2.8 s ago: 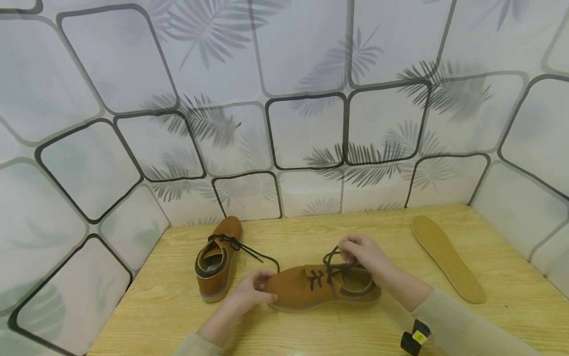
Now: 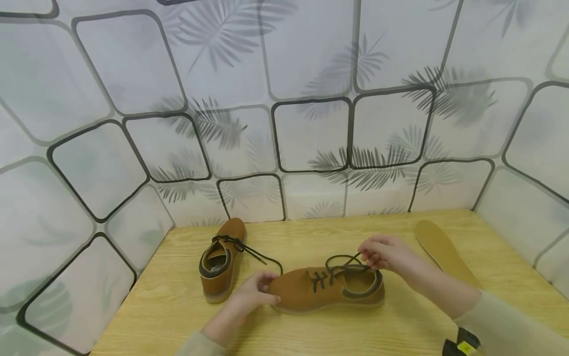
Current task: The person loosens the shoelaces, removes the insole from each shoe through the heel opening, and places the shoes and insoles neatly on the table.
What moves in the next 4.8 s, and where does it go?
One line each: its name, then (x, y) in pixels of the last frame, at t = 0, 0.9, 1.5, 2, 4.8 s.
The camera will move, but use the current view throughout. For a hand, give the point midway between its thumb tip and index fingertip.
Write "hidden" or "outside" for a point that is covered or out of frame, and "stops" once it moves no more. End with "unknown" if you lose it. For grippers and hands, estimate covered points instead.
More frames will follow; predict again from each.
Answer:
right hand: (359, 249) (350, 272) (349, 277) (354, 281) unknown

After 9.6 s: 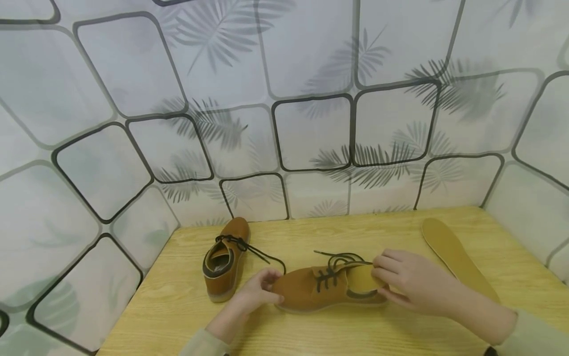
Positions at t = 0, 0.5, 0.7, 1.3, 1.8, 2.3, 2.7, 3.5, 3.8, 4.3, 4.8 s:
tan insole: (363, 278) (363, 278) (362, 277) (362, 277) (363, 277) (365, 276) (366, 276) (369, 274) (370, 274) (372, 274) (375, 273)
right hand: (374, 282) (375, 280) (377, 280) (379, 277) (379, 275) (383, 274) (389, 272) (396, 270) (400, 269) (404, 268) (409, 268)

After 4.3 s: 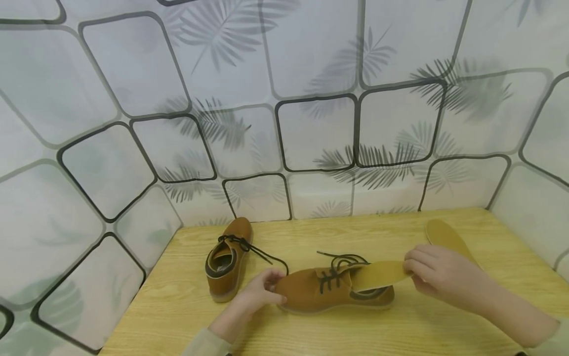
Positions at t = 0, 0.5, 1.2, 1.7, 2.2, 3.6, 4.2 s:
tan insole: (376, 276) (379, 275) (383, 274) (386, 274) (388, 272) (402, 265) (415, 261)
right hand: (408, 270) (414, 270) (422, 270) (426, 268) (432, 265) (457, 259) (474, 252)

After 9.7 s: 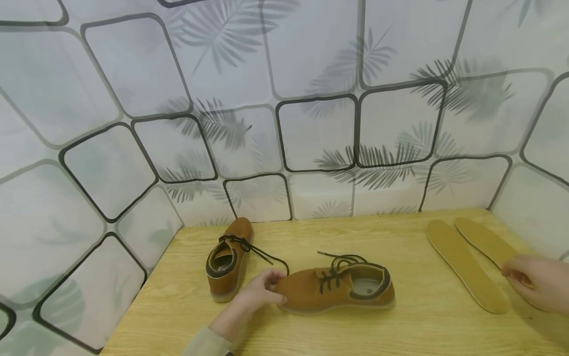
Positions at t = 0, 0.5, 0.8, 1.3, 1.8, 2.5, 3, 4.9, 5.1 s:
brown lace-up shoe: (334, 290) (334, 290) (335, 290) (335, 290) (335, 290) (334, 290) (335, 290) (330, 277) (329, 272)
left hand: (285, 290) (286, 289) (285, 289) (285, 290) (286, 290) (286, 290) (286, 289) (280, 261) (280, 251)
right hand: (506, 274) (472, 269) (455, 269) (436, 268) (414, 269) (388, 272) (381, 272) (379, 283) (377, 282)

